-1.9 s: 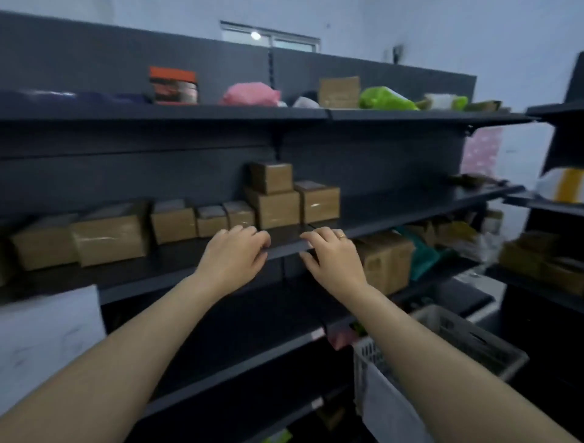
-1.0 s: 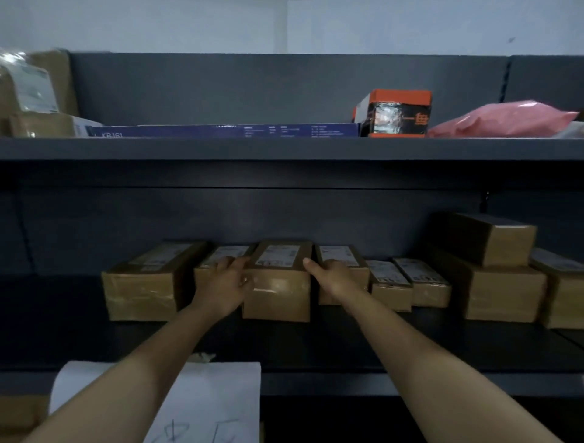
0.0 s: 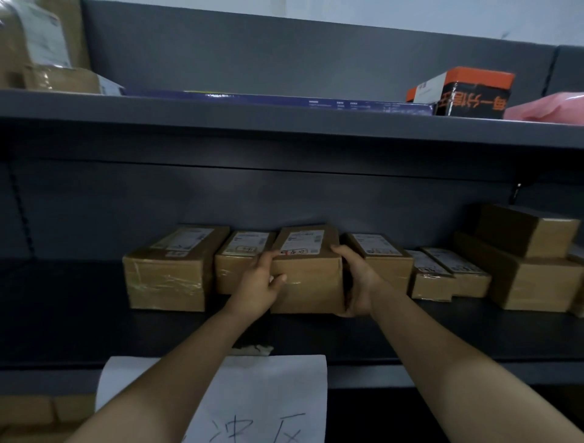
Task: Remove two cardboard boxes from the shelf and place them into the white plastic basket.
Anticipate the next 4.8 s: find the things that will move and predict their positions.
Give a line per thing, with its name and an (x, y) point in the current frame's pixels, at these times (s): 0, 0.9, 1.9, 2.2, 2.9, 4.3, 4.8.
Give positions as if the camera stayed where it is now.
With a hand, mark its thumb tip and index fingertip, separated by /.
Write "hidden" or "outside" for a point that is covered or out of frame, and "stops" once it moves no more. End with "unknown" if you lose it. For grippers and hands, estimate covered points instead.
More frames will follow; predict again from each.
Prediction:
large cardboard box with white label: (308, 269) (327, 249) (359, 339) (357, 342) outside hidden hidden
cardboard box with white-green label: (242, 258) (254, 261) (244, 318) (247, 318) (506, 323) outside outside
left hand: (284, 272)/(280, 246) (279, 272)/(261, 248) (241, 334)/(197, 322) (234, 345)/(208, 352) (553, 373)/(501, 349) outside outside
right hand: (324, 245)/(325, 274) (353, 237)/(353, 255) (411, 317)/(407, 351) (412, 331)/(404, 357) outside unknown

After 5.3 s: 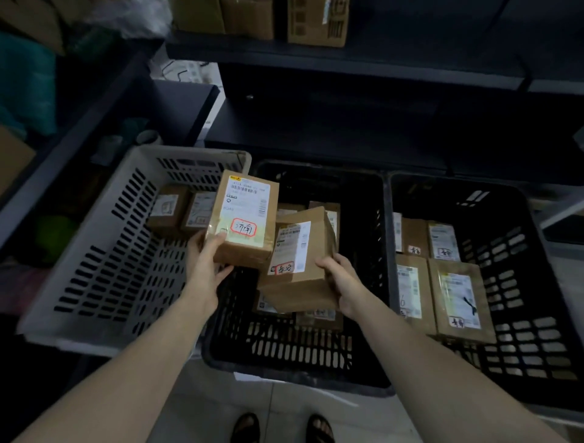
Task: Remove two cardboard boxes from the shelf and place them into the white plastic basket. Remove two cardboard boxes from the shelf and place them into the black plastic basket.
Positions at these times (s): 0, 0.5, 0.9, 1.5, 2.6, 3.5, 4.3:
large cardboard box with white label: (298, 259) (289, 235) (282, 218) stops
cardboard box with white-green label: (243, 218) (234, 207) (233, 197) (146, 204) (159, 261) (155, 255) (155, 255)
left hand: (224, 234)/(213, 228) (217, 221)/(208, 217) (213, 211)/(208, 209) (126, 210)/(123, 215) (152, 274)/(159, 277) (110, 274)/(115, 275) unknown
right hand: (315, 259)/(328, 255) (304, 243)/(319, 236) (290, 227)/(302, 216) (226, 183)/(225, 172) (182, 252)/(188, 251) (153, 247)/(153, 237) unknown

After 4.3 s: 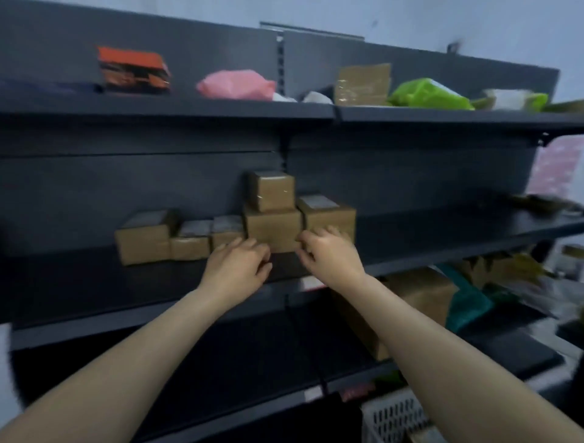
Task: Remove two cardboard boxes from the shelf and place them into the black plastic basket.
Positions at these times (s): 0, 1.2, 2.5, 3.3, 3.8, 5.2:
medium cardboard box with white label: (146, 237) (138, 229) (112, 235) (390, 305) outside outside
small narrow cardboard box marked 1-7: (191, 240) (186, 239) (155, 231) (476, 327) outside outside
left hand: (273, 258)/(267, 255) (134, 215)/(133, 228) (99, 235)/(103, 231) (368, 299)/(368, 294) outside outside
right hand: (298, 248)/(302, 242) (172, 232)/(174, 232) (172, 235)/(187, 232) (487, 331)/(501, 324) outside outside

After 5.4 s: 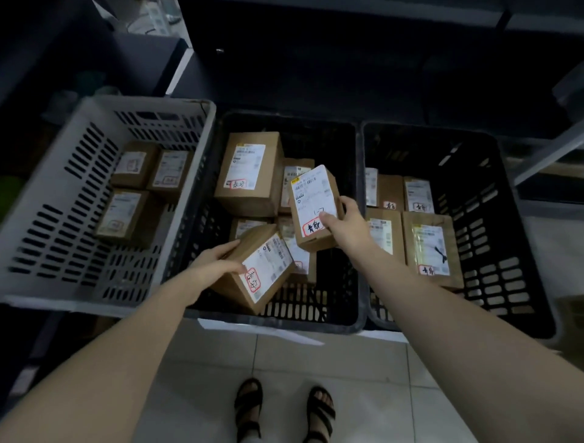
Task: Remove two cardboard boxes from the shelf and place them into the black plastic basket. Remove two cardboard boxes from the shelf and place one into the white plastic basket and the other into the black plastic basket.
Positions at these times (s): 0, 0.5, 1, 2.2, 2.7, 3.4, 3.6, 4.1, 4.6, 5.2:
medium cardboard box with white label: (256, 269) (255, 286) (249, 288) (241, 286) stops
small narrow cardboard box marked 1-7: (316, 207) (311, 215) (304, 223) (302, 216) (434, 212) (396, 182) (394, 187) (399, 184) (399, 184) hidden
left hand: (246, 270)/(242, 242) (248, 272)/(264, 258) (245, 271)/(252, 264) (268, 234)/(269, 231) (367, 208)/(365, 207) (377, 182)/(380, 179) (380, 183)/(380, 176) (374, 178)/(375, 171) (95, 163)/(101, 145) unknown
right hand: (320, 212)/(340, 197) (313, 222)/(333, 206) (305, 228)/(328, 215) (306, 222)/(330, 209) (437, 221)/(454, 213) (402, 185)/(411, 181) (404, 191)/(406, 198) (408, 186)/(411, 176) (241, 154)/(246, 116) unknown

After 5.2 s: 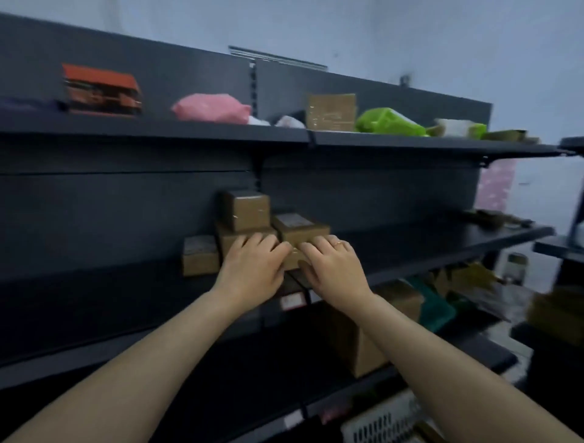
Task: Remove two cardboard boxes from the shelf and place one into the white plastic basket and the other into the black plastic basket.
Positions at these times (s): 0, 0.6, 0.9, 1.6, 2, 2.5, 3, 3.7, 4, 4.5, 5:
small flat cardboard box with white label: (200, 255) (200, 255) (198, 254) (165, 258) (168, 275) (210, 261) (393, 364) (420, 389) (417, 416) (418, 436) (425, 431)
cardboard box with scribbled label: (245, 209) (245, 209) (247, 210) (241, 202) (257, 226) (289, 250) (491, 414) (466, 428) outside outside outside
left hand: (276, 274)/(281, 256) (170, 248)/(168, 227) (215, 251)/(206, 231) (187, 264)/(176, 248) (172, 289)/(141, 266) (207, 302)/(179, 261) (396, 405)/(374, 352) (424, 409)/(409, 373) (421, 433)/(408, 396) outside/(408, 416) outside/(413, 413)
right hand: (304, 262)/(302, 253) (215, 206)/(244, 183) (223, 215)/(244, 193) (220, 224)/(257, 187) (239, 252)/(273, 217) (269, 283)/(310, 245) (478, 423)/(527, 400) (462, 435)/(490, 422) outside outside outside

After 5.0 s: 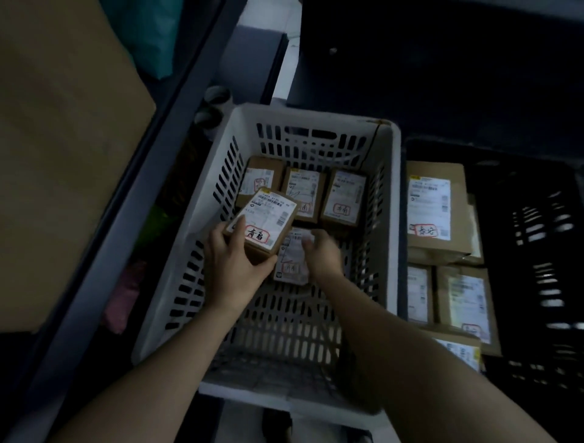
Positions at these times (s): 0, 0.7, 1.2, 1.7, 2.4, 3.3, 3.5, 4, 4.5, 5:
small flat cardboard box with white label: (263, 222) outside outside outside outside (567, 383) (572, 384) (572, 384) hidden hidden
cardboard box with scribbled label: (294, 257) (313, 264) (313, 264) (313, 264) (313, 264) (313, 264) (313, 264) (313, 264) (313, 264) hidden
left hand: (272, 258)/(239, 217) (556, 279)/(568, 234) outside outside outside outside outside outside unknown
right hand: (306, 234)/(313, 229) outside outside outside outside outside outside outside unknown

